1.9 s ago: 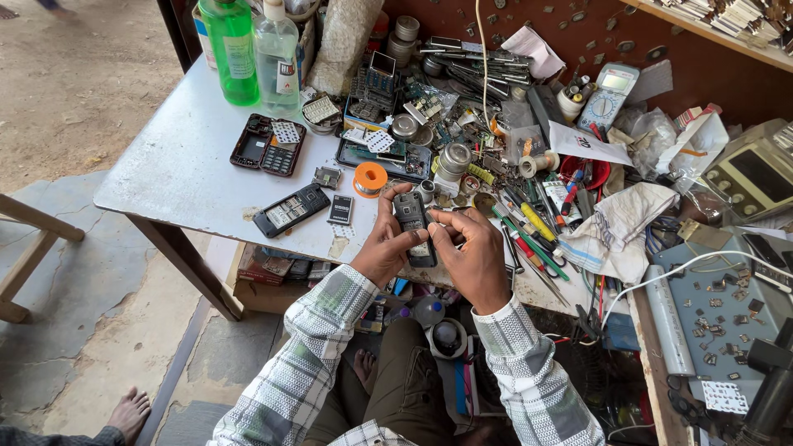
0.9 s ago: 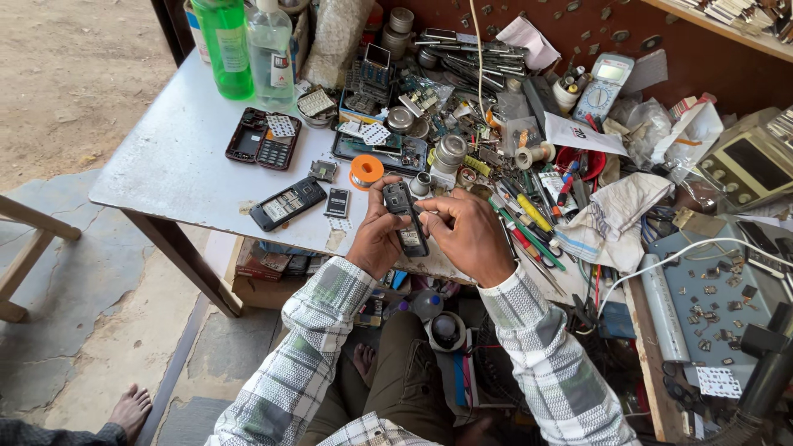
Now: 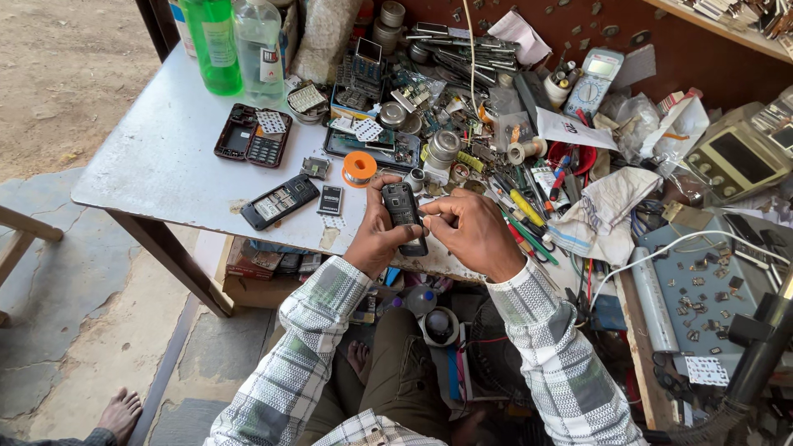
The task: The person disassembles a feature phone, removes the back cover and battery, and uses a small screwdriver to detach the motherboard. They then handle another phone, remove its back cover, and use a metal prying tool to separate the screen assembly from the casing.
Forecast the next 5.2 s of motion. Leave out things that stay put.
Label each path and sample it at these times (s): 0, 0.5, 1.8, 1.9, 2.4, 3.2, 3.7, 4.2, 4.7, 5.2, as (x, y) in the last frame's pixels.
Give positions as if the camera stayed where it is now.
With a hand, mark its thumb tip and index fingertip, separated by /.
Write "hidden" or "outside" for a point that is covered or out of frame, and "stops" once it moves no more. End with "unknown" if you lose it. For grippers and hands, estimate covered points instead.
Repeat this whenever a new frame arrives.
black phone rear frame: (404, 218) (396, 214) (392, 213) (394, 217) hidden hidden (382, 225) (391, 236) (388, 228) (386, 222)
phone front casing with keypad: (404, 221) (396, 216) (392, 216) (394, 219) hidden hidden (382, 227) (391, 238) (387, 230) (385, 224)
small black screwdriver: (436, 218) (441, 229) (428, 220) (428, 223) hidden hidden (405, 233) (420, 250) (431, 259) (410, 240)
left hand: (416, 233)/(397, 179) (399, 211)/(384, 176) (408, 207)/(386, 178) (406, 211)/(387, 184) (399, 209)/(390, 186) (409, 217)/(413, 200) (400, 218)/(376, 195) (404, 228)/(386, 203) (392, 219)/(374, 198) (399, 215)/(373, 195)
right hand: (428, 221)/(426, 210) (425, 225)/(423, 211) (418, 225)/(418, 215) (417, 229)/(417, 220) (412, 244)/(413, 231) (414, 234)/(415, 220) (407, 245)/(409, 235) (411, 250)/(410, 240) stops

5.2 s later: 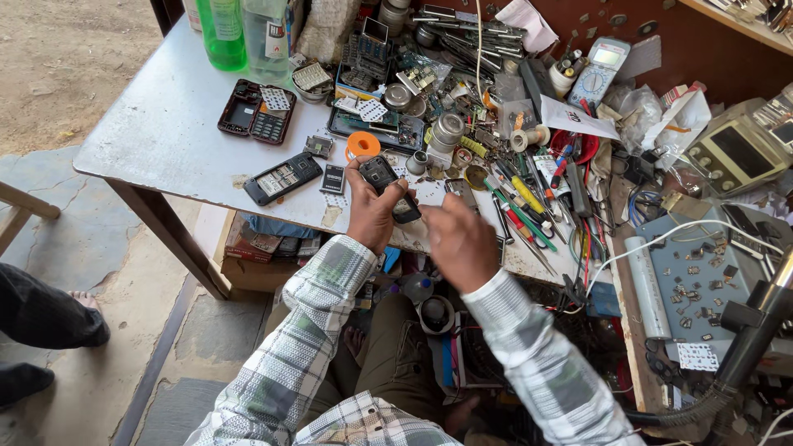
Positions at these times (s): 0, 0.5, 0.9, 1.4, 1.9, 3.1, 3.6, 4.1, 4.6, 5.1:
black phone rear frame: (389, 187) (391, 183) (389, 179) (394, 180) (398, 185) (400, 173) stops
phone front casing with keypad: (388, 190) (390, 185) (388, 182) (393, 183) (397, 188) (398, 176) stops
small black screwdriver: (419, 209) (446, 208) (447, 228) (448, 229) (457, 235) (445, 230) (444, 226) (446, 216) (443, 217) (440, 222)
left hand: (406, 178)/(373, 154) (394, 166)/(370, 128) (392, 164)/(367, 133) (399, 166)/(373, 131) (406, 174)/(367, 131) (380, 159)/(368, 120) (388, 163)/(375, 124) (388, 159)/(374, 123) (390, 160)/(379, 124) (410, 188)/(372, 130)
right hand: (427, 222)/(423, 212) (429, 211)/(429, 200) (428, 215)/(429, 196) (432, 220)/(430, 200) (436, 226)/(436, 210) (423, 217)/(423, 201) stops

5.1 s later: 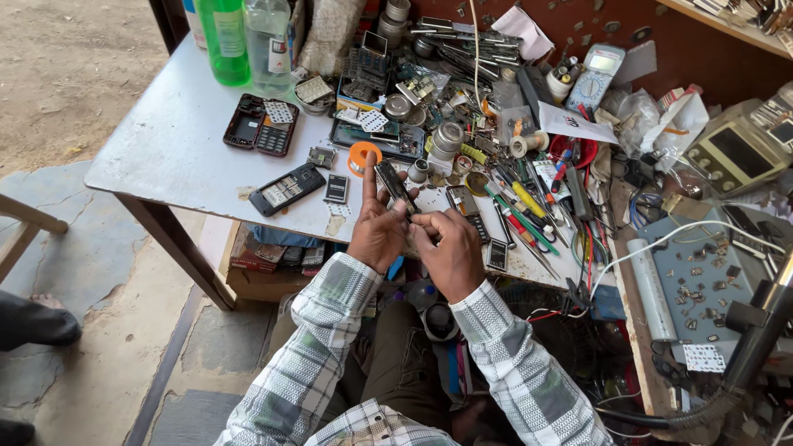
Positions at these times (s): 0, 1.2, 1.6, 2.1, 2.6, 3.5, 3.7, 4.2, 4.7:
black phone rear frame: (396, 188) (397, 179) (403, 173) (409, 189) (413, 185) (411, 185) (413, 188) (413, 187) (425, 190)
phone front casing with keypad: (394, 191) (388, 183) (394, 177) (401, 191) (407, 189) (404, 190) (405, 192) (405, 198) (372, 221)
small black screwdriver: (432, 235) hidden hidden (454, 192) (454, 214) (451, 220) (451, 222) (455, 216) (469, 207)
left hand: (404, 206)/(368, 154) (404, 213)/(371, 152) (410, 209)/(377, 145) (412, 205)/(378, 143) (411, 207)/(384, 146) (412, 207)/(381, 149) (414, 210)/(383, 149) (413, 211)/(383, 151) (367, 232)/(349, 178)
right hand: (414, 230)/(418, 220) (398, 200)/(399, 191) (402, 197)/(403, 189) (420, 189)/(428, 177) (418, 226)/(427, 193) (421, 222)/(426, 208) (425, 222)/(427, 206) (433, 211)/(432, 199) (462, 191)/(459, 202)

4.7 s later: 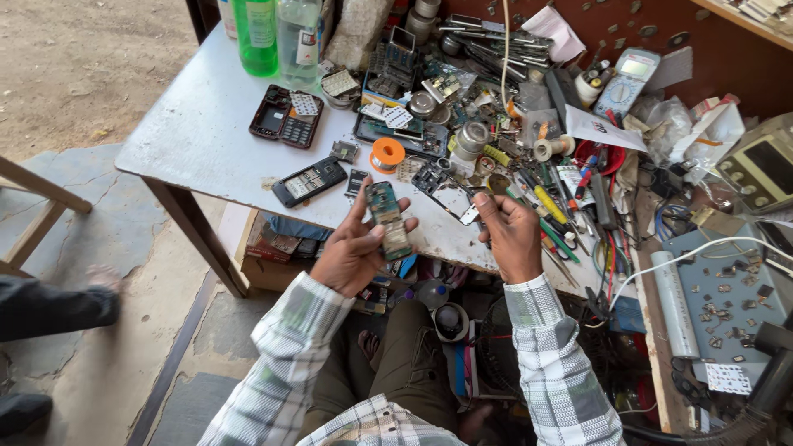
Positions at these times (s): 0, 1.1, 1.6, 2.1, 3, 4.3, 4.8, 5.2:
black phone rear frame: (446, 193) (403, 210) stops
phone front casing with keypad: (388, 221) (403, 283) (437, 277) (443, 265) (448, 245) (455, 222) stops
blue-green phone motherboard: (388, 219) (403, 282) (437, 277) (443, 265) (448, 245) (456, 220) stops
small black screwdriver: (488, 213) (533, 257) (533, 257) (533, 257) (533, 257) hidden hidden hidden
metal tweezers: (554, 261) hidden hidden (554, 258) (572, 225) (481, 211) stops
left hand: (382, 231)/(367, 177) (392, 289)/(396, 231) (428, 284)/(430, 234) (439, 275)/(437, 220) (443, 258)/(444, 202) (458, 245)/(453, 186) stops
right hand: (479, 197)/(475, 208) (550, 243)/(548, 217) (550, 262)/(556, 255) (566, 272)/(578, 259) (569, 243)/(566, 223) (452, 229)/(460, 219) stops

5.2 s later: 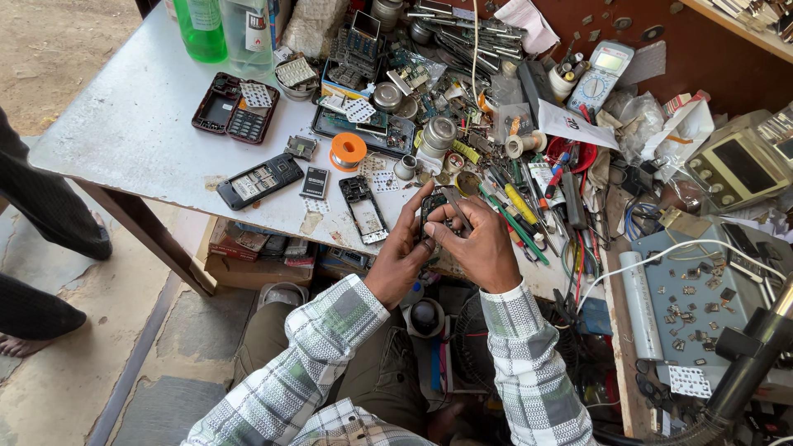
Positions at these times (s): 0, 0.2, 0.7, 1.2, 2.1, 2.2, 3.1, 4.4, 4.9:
phone front casing with keypad: (432, 222) (431, 221) (427, 230) (428, 236) (428, 240) (428, 240) (427, 229) (422, 227) (409, 225)
blue-green phone motherboard: (434, 219) (432, 218) (427, 230) (428, 236) (428, 240) (428, 240) (427, 229) (436, 222) (472, 211)
metal tweezers: (456, 209) (455, 209) (487, 215) (480, 211) (460, 212) (461, 212) (502, 250) (478, 240) (510, 236)
left hand: (435, 244)/(431, 182) (434, 244)/(430, 181) (427, 227)/(413, 181) (420, 228)/(411, 189) (421, 232)/(414, 193) (421, 232)/(415, 196) (415, 225)/(411, 180) (427, 237)/(395, 176) (408, 227)/(372, 182)
right hand: (430, 228)/(436, 217) (430, 226)/(438, 217) (456, 228)/(462, 212) (463, 233)/(464, 213) (445, 217)/(448, 210) (442, 218)/(446, 210) (503, 242)/(491, 234) (452, 242)/(452, 230) (486, 236)/(484, 229)

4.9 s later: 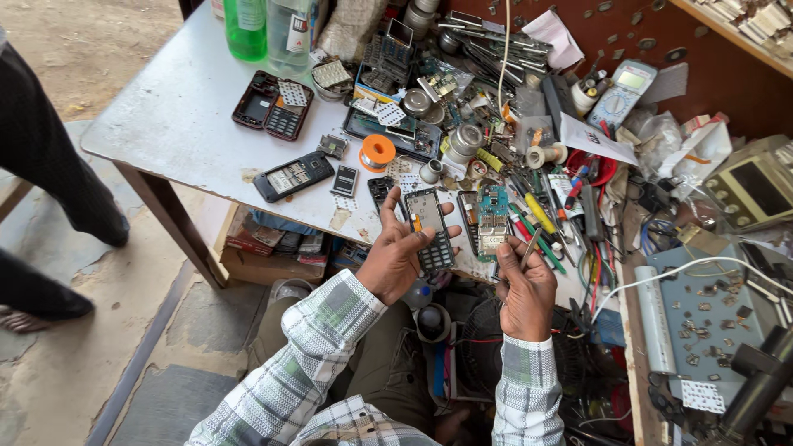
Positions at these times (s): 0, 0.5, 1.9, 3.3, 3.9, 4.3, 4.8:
phone front casing with keypad: (429, 229) hidden (347, 197) (362, 197) stops
blue-green phone motherboard: (493, 221) (487, 229) (437, 234) (437, 243) (446, 235) (444, 209) (435, 201)
metal tweezers: (529, 249) (523, 257) (477, 257) (451, 302) (477, 285) (484, 236) (458, 254)
left hand: (429, 230)/(395, 184) (384, 188)/(405, 164) (380, 219)/(342, 152) (416, 236)/(433, 223) (424, 240)/(428, 212) (437, 210)/(437, 196) (423, 201)/(424, 192)
right hand: (505, 247)/(504, 240) (500, 255)/(499, 247) (452, 259)/(450, 250) (437, 280)/(442, 273) (457, 263)/(464, 255) (458, 228)/(461, 218) (448, 250)/(449, 243)

